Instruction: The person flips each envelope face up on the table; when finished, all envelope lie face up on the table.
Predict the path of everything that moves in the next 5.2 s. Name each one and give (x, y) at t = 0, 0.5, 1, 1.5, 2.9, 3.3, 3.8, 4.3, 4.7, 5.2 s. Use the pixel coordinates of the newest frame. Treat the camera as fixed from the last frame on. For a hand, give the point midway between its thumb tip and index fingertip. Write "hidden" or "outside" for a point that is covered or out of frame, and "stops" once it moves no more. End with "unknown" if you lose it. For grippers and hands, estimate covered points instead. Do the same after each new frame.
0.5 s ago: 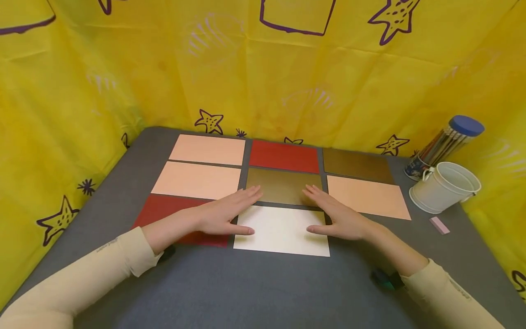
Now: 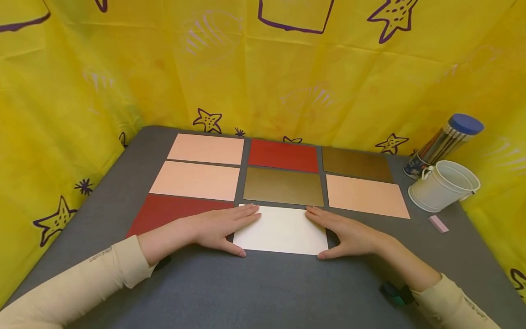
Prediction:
white envelope: (281, 229) (281, 230) (284, 223) (285, 214) (284, 247) (288, 252) (291, 209) (295, 203) (291, 226) (285, 233)
left hand: (250, 236) (249, 235) (251, 230) (248, 217) (258, 215) (264, 210) (271, 233) (257, 221) (248, 228) (245, 214)
right hand: (310, 236) (311, 238) (311, 230) (311, 225) (285, 244) (278, 240) (295, 195) (321, 189) (322, 202) (317, 218)

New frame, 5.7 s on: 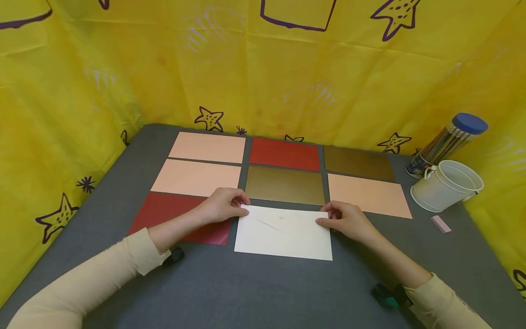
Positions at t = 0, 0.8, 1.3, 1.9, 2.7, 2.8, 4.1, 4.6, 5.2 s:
dark red envelope: (182, 218) (182, 218) (182, 218) (182, 218) (182, 218) (182, 218) (183, 219) (180, 214) (177, 201)
left hand: (245, 211) (245, 211) (242, 214) (185, 223) (152, 223) (152, 224) (152, 227) (147, 224) (131, 199)
right hand: (317, 220) (318, 221) (305, 217) (253, 218) (212, 233) (212, 235) (210, 233) (210, 226) (209, 207)

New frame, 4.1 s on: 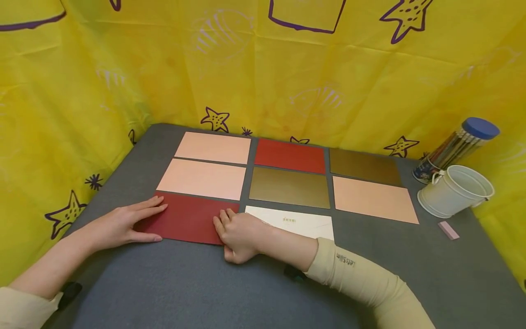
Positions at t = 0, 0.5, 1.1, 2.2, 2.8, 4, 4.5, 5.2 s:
dark red envelope: (188, 218) (186, 214) (183, 201) (207, 245) (221, 194) (198, 212) (188, 220) (189, 223)
left hand: (158, 226) (153, 223) (137, 198) (195, 198) (202, 205) (159, 193) (148, 199) (147, 199)
right hand: (215, 233) (214, 226) (215, 208) (202, 223) (232, 178) (236, 198) (225, 207) (225, 209)

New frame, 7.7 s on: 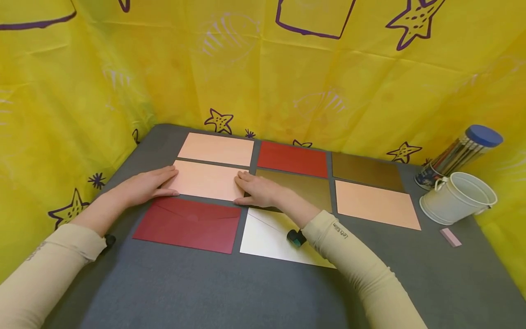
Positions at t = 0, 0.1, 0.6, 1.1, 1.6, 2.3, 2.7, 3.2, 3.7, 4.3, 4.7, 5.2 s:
pink envelope: (206, 180) (206, 180) (207, 178) (208, 170) (221, 168) (238, 155) (221, 180) (220, 191) (213, 174) (204, 175) stops
left hand: (172, 182) (173, 182) (169, 180) (167, 161) (180, 162) (209, 176) (203, 166) (188, 161) (174, 160) (163, 169) (165, 175) (165, 175)
right hand: (230, 190) (230, 190) (231, 190) (238, 172) (256, 152) (232, 176) (229, 199) (240, 203) (252, 178) (241, 176) stops

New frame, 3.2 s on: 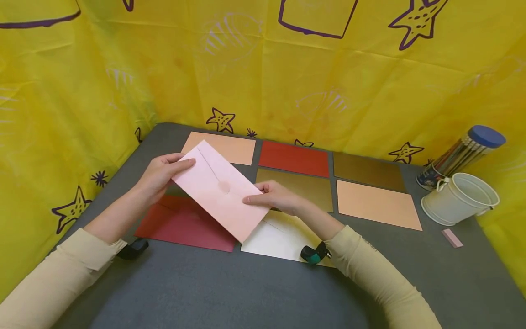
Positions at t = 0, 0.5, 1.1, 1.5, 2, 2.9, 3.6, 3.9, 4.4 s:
pink envelope: (222, 190) (215, 173) (206, 174) (207, 177) stops
left hand: (190, 159) (176, 159) (165, 167) (167, 173) (167, 173) (167, 174) (218, 179) (250, 189) (263, 192)
right hand: (241, 202) (254, 177) (242, 175) (243, 176) (243, 176) (244, 175) (281, 179) (303, 189) (314, 198)

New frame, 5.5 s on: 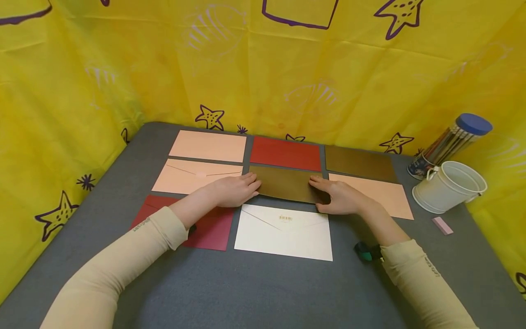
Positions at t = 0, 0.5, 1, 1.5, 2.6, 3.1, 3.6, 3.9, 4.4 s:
gold envelope: (285, 184) (287, 180) (288, 169) (293, 159) (278, 213) (277, 181) (277, 176) (281, 179) (284, 185)
left hand: (254, 190) (253, 184) (250, 172) (260, 173) (256, 174) (241, 161) (240, 164) (241, 171) (241, 175)
right hand: (311, 194) (312, 187) (319, 167) (310, 164) (281, 212) (309, 179) (311, 179) (316, 179) (318, 183)

